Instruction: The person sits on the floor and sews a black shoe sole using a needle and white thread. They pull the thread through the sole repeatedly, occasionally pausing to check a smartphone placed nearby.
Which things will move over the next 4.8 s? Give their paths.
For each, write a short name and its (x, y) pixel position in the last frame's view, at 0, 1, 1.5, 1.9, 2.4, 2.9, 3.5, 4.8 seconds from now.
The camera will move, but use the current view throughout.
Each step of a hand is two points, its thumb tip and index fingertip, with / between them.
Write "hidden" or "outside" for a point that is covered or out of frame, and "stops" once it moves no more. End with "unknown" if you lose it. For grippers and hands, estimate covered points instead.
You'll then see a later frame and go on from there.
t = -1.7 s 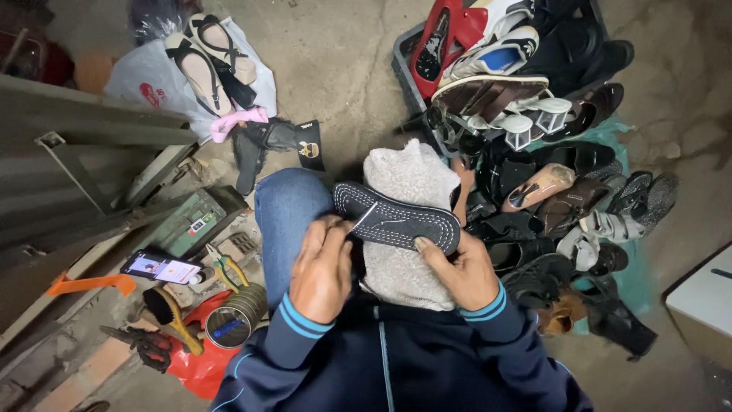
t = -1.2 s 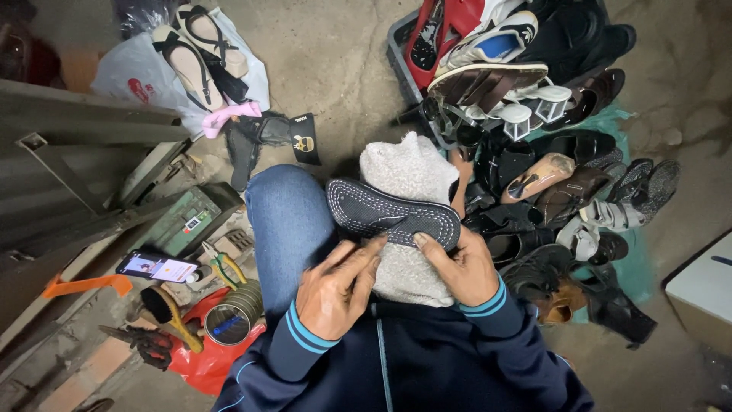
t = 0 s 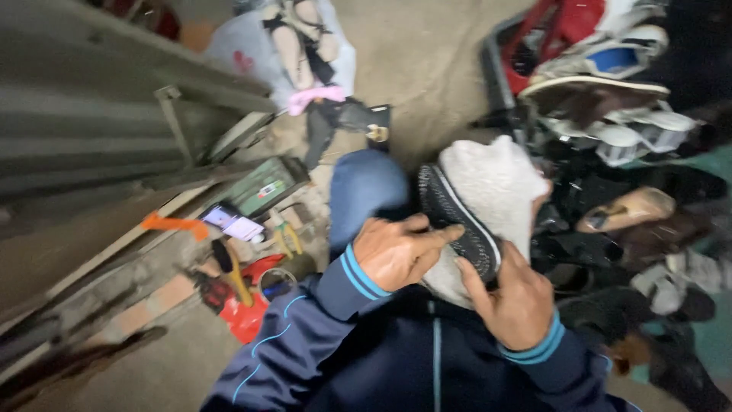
black shoe sole with white stitching: (460, 223) (426, 221) (428, 222) (428, 224) (428, 224) (436, 224) (452, 218) (468, 218)
wooden-handled sewing awl: (435, 239) hidden hidden (356, 233) (369, 248) (407, 257) (427, 232) hidden
left hand: (436, 245)/(461, 228) (417, 229)/(402, 240) (419, 236)/(412, 239) (390, 254)/(347, 244) (391, 243)/(375, 258) (420, 257)/(428, 254) (439, 230)/(439, 219) (254, 232)/(232, 230)
right hand: (463, 267)/(490, 240) (488, 258)/(485, 255) (452, 244)/(443, 221) (455, 252)/(461, 206) (501, 291)/(504, 302) (435, 276)/(453, 228) (469, 252)/(471, 231) (507, 242)/(508, 238)

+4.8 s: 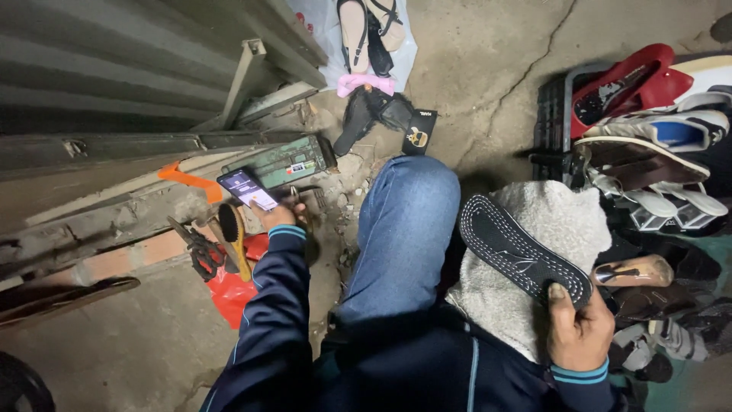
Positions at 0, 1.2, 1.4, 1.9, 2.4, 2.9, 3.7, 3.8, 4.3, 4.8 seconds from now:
black shoe sole with white stitching: (522, 254) (523, 251) (526, 252) (531, 259) (546, 258) (535, 253) (536, 252) (536, 252) (540, 255) (545, 257)
wooden-handled sewing awl: hidden hidden hidden (452, 227) (527, 286) (519, 276) (518, 269) (519, 269) (511, 274) (513, 277)
left hand: (276, 209)/(251, 201) (308, 182)/(305, 172) (357, 174)/(361, 159) (478, 218)/(479, 213) (554, 289)/(563, 275) (538, 268)/(527, 274) (533, 261)/(536, 255) (529, 260)/(532, 263) (531, 266)/(540, 260) (535, 271)/(542, 264)
right hand: (561, 289)/(558, 284) (563, 286)/(560, 288) (568, 286)/(565, 279) (567, 297)/(567, 285) (575, 295)/(572, 293) (561, 292)/(568, 290) (562, 293)/(566, 287) (563, 293)/(565, 289) (567, 290)/(571, 291) (571, 296)/(570, 292)

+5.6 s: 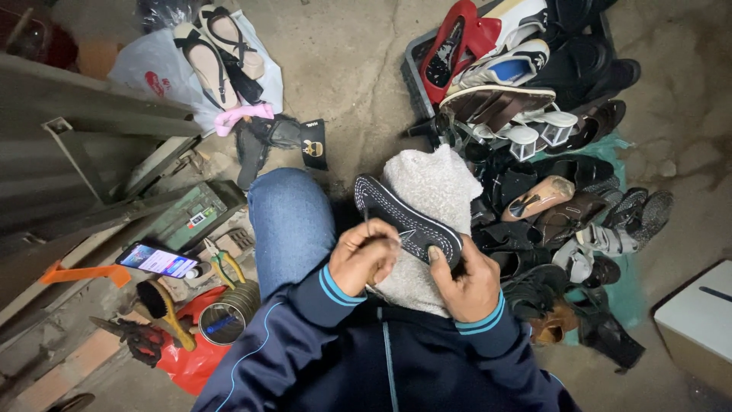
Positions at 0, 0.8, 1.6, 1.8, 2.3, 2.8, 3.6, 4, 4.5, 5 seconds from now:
black shoe sole with white stitching: (408, 221) (415, 218) (417, 216) (419, 216) (423, 218) (419, 219) (421, 218) (418, 217) (427, 217) (433, 216)
wooden-handled sewing awl: (368, 230) (380, 238) (399, 264) (402, 271) (388, 247) (384, 252) (384, 252) (384, 251) (375, 237) (406, 254)
left hand: (396, 245)/(399, 240) (394, 257)/(402, 252) (419, 249)/(414, 261) (412, 247)/(412, 251) (404, 235)/(409, 222) (413, 244)/(409, 242) (409, 241)/(414, 239) (410, 241)/(413, 237) (381, 255)/(383, 233) (416, 266)/(430, 242)
right hand: (439, 247)/(439, 248) (441, 251)/(446, 251) (443, 247)/(444, 247) (444, 247)/(446, 247) (448, 247)/(450, 251) (486, 241)/(483, 255) (443, 274)/(450, 244) (438, 271)/(458, 272) (445, 239)/(448, 244) (451, 245)/(448, 241)

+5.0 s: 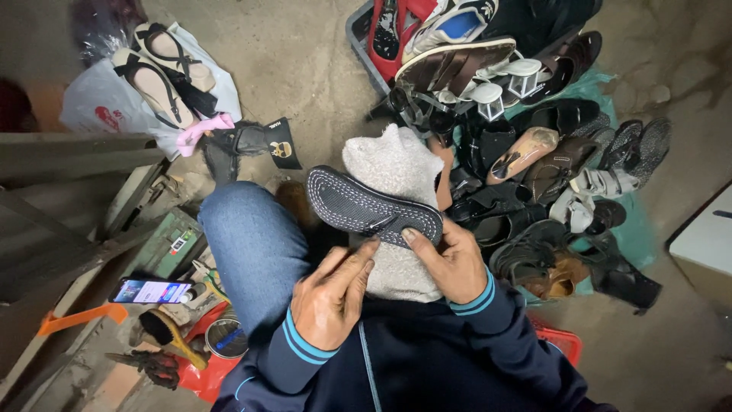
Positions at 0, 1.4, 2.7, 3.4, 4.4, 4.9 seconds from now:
black shoe sole with white stitching: (374, 211) (365, 218) (322, 239) (313, 244) (306, 245) (294, 251)
wooden-handled sewing awl: (353, 255) (344, 243) (305, 263) (278, 281) (313, 252) (310, 264)
left hand: (366, 266)/(376, 239) (349, 255)/(370, 238) (320, 271)/(316, 256) (293, 277)/(278, 296) (323, 251)/(310, 228) (321, 263)/(314, 259)
right hand: (408, 234)/(406, 229) (374, 254)/(395, 258) (348, 255)/(329, 234) (367, 292)/(377, 301) (357, 275)/(374, 239) (375, 254)/(369, 221)

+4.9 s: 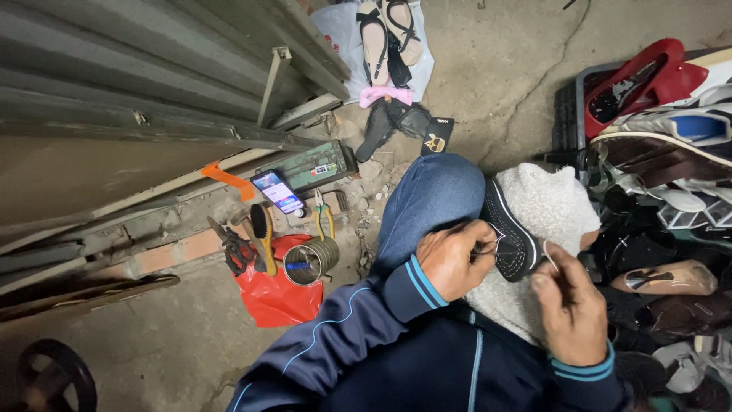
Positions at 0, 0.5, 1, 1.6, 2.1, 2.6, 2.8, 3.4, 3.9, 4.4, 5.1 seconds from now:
black shoe sole with white stitching: (510, 230) (518, 234) (527, 234) (535, 233) (539, 230) (547, 232) (553, 238) (566, 235) (567, 234) (566, 236) (542, 226)
wooden-handled sewing awl: (478, 250) (488, 249) (478, 250) (487, 253) (498, 247) (503, 254) (486, 227) (527, 259) (521, 261) (510, 253) (527, 262)
left hand: (487, 254)/(486, 247) (493, 258)/(497, 248) (496, 252)/(497, 249) (507, 254)/(507, 253) (521, 248)/(518, 249) (524, 259)/(520, 255) (486, 243)/(497, 224) (528, 275)/(550, 258) (524, 277)/(545, 257) (502, 270)/(541, 254) (339, 168)/(347, 161)
right hand: (539, 277)/(545, 247) (606, 271)/(618, 260) (577, 272)/(576, 283) (597, 271)/(588, 250) (540, 286)/(562, 302) (550, 268)/(559, 289) (567, 275)/(565, 288) (572, 272)/(570, 286) (571, 273)/(567, 276) (550, 278)/(566, 283) (570, 266)/(577, 262)

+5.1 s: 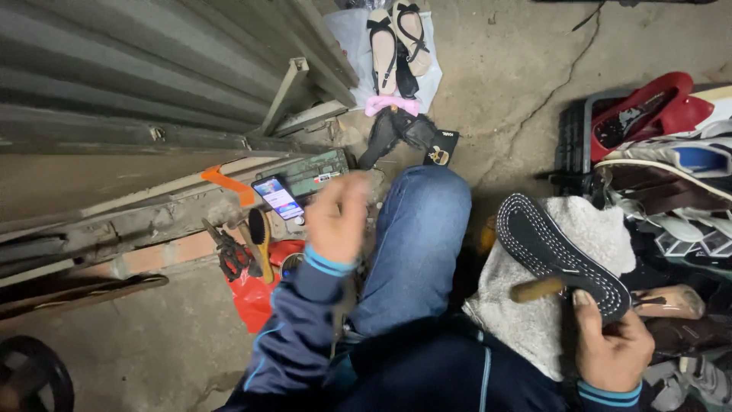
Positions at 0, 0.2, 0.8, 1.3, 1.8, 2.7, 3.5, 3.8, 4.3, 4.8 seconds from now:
wooden-handled sewing awl: (539, 288) (548, 291) (555, 296) (549, 297) (549, 295) (556, 292) (557, 294) (547, 297) (532, 298) (532, 298)
smartphone: (278, 198) (278, 198) (278, 195) (278, 197) (264, 208) (265, 222) (301, 227) (370, 255) (411, 278) (403, 269)
left hand: (357, 187)/(365, 178) (287, 200)/(285, 195) (299, 194)/(261, 203) (290, 194)/(259, 200) (278, 204)/(248, 209) (284, 228)/(240, 221) (320, 239)/(272, 216) (382, 275)/(341, 231) (414, 302)/(386, 245) (408, 294)/(376, 237)

